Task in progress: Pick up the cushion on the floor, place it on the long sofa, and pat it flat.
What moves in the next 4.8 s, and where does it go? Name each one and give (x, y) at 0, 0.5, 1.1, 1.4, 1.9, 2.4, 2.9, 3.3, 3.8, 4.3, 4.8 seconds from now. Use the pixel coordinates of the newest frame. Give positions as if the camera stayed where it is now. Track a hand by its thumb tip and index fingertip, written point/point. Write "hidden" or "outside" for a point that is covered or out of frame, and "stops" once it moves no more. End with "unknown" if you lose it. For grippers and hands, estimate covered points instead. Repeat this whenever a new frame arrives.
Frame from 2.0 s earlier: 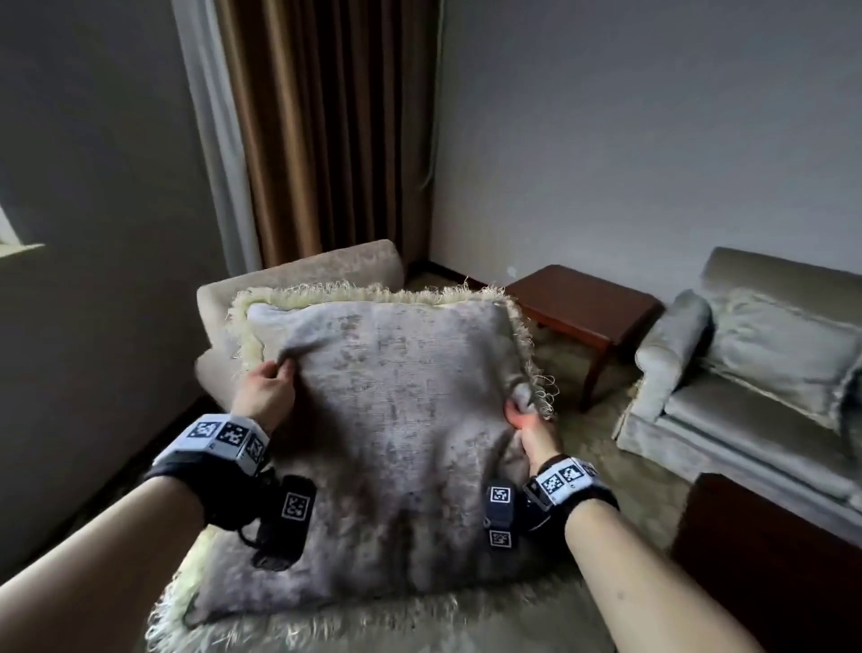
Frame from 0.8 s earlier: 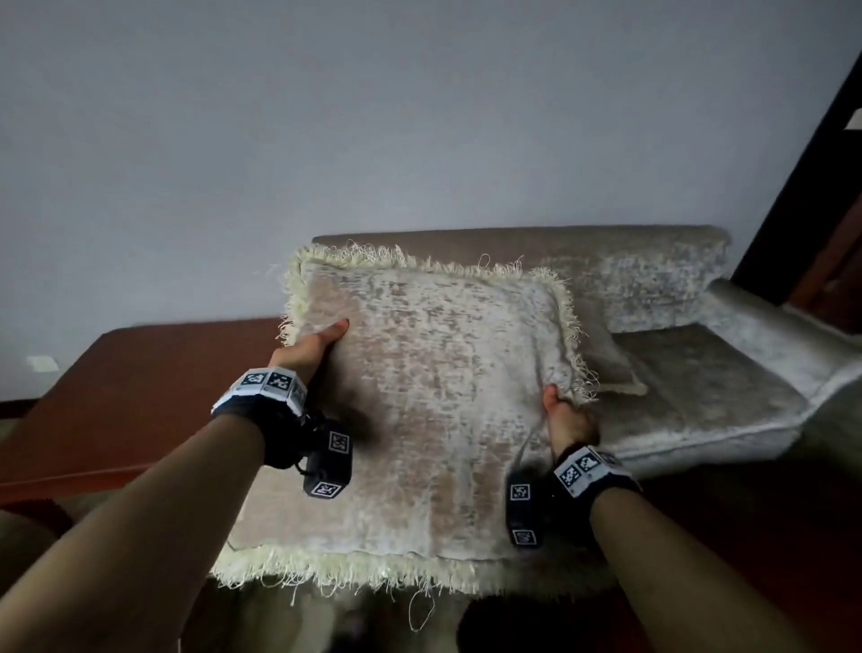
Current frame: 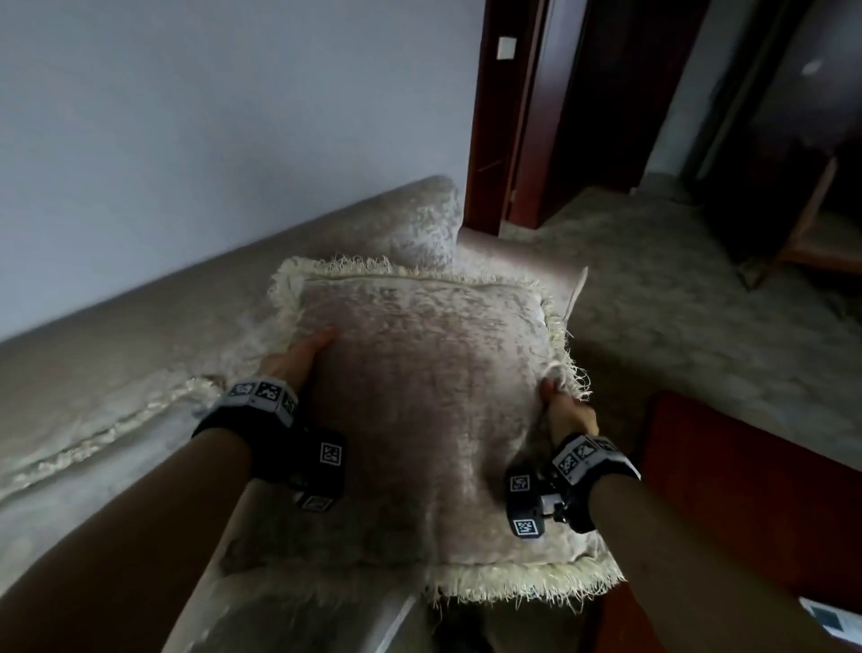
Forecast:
beige fringed velvet cushion: (420, 424) (513, 273) (495, 224) (473, 228) (467, 247) (462, 238) (456, 241) (454, 254) (454, 261) (457, 252) (452, 259)
left hand: (337, 323)/(302, 355) (457, 210)/(435, 245) (453, 197)/(438, 229) (441, 221)/(419, 247) (452, 252)/(436, 265) (448, 211)/(431, 210) (431, 253)/(415, 254) (448, 277)/(431, 280) (459, 289)/(444, 284) (456, 270)/(448, 260) (431, 272)/(410, 276)
right hand: (546, 378)/(550, 408) (591, 244)/(589, 278) (539, 210)/(541, 221) (502, 207)/(504, 221) (494, 235)/(493, 243) (456, 216)/(450, 213) (460, 237)/(456, 228) (472, 260)/(471, 251) (474, 273)/(474, 261) (465, 259)/(461, 247) (465, 250)/(473, 246)

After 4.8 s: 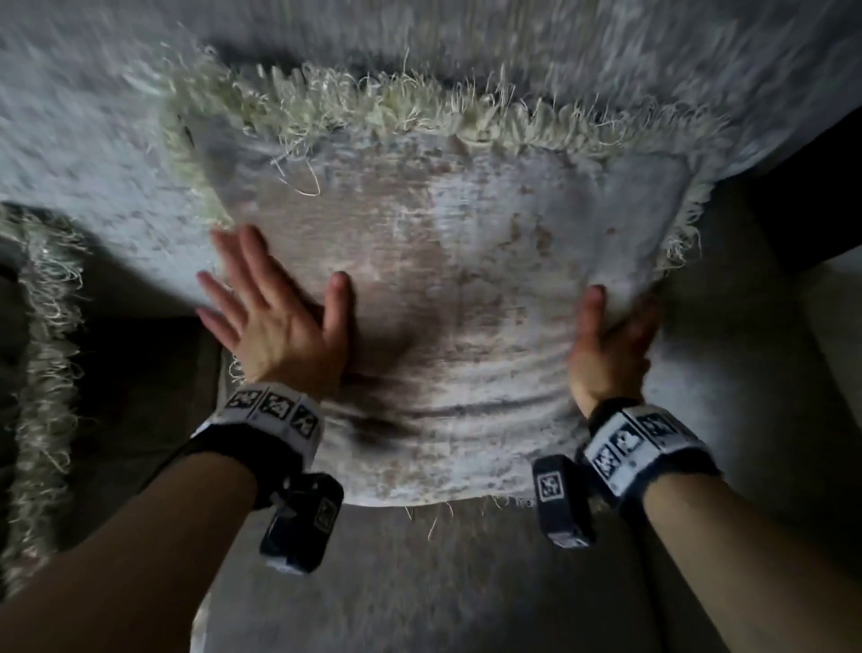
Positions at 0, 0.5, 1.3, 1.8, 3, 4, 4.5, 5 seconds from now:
beige fringed velvet cushion: (451, 303) (426, 316) (462, 233) (602, 111) hidden outside stops
beige fringed velvet cushion: (27, 377) (27, 377) (27, 377) (27, 377) outside outside outside outside
left hand: (339, 281)/(242, 236) (318, 309)/(291, 351) (307, 192)/(248, 183) outside/(175, 35) outside outside unknown
right hand: (593, 290)/(654, 289) (484, 214)/(529, 209) (598, 250)/(647, 213) (779, 140)/(755, 161) (147, 229)/(169, 206) outside outside outside

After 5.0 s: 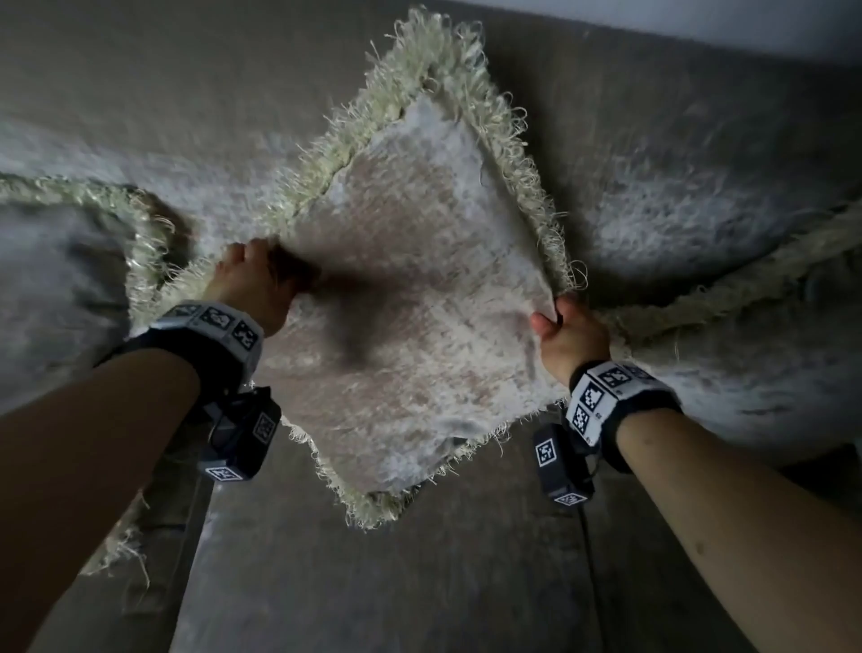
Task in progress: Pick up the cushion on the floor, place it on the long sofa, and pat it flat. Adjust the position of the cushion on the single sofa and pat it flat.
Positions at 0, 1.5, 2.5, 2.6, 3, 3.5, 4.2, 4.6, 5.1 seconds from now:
beige fringed velvet cushion: (397, 303) (401, 331) stops
beige fringed velvet cushion: (61, 296) (61, 296) (61, 296) (61, 296) (61, 296) outside outside outside outside

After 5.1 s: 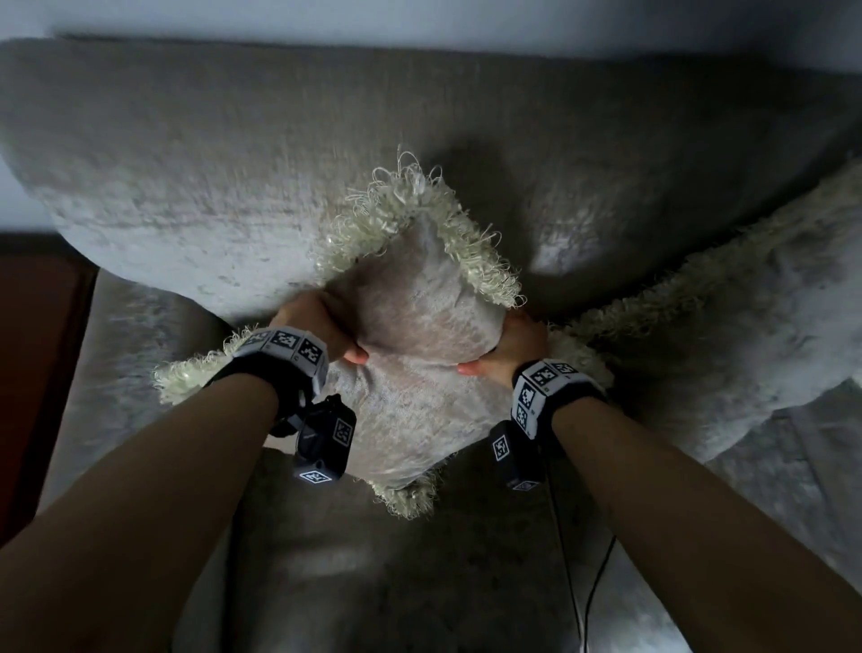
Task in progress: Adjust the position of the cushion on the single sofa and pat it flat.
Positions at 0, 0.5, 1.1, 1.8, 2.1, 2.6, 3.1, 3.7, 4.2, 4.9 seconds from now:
beige fringed velvet cushion: (411, 357) (385, 349) (335, 445) (335, 445) hidden hidden hidden hidden hidden hidden
left hand: (365, 363)/(344, 337) (347, 350)/(275, 286) (236, 426)/(240, 423) unknown
right hand: (445, 375)/(484, 328) (433, 359)/(489, 294) (376, 377)/(410, 396) unknown

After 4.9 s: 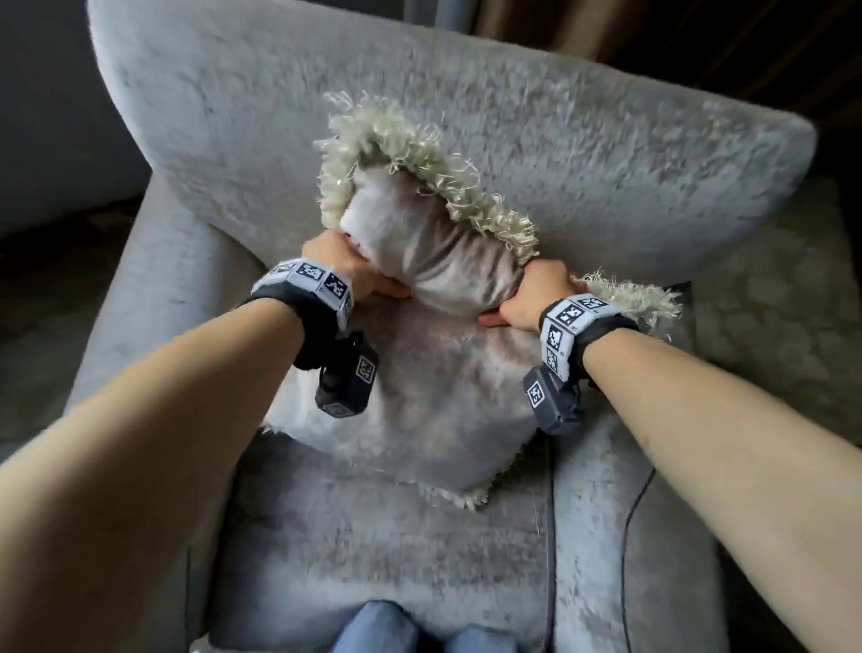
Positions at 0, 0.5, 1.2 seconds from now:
beige fringed velvet cushion: (424, 337) (417, 316) (426, 313)
left hand: (418, 293)/(378, 271) (424, 302)/(369, 229) (428, 286)/(355, 218)
right hand: (473, 315)/(512, 291) (494, 329)/(519, 320) (497, 322)/(539, 293)

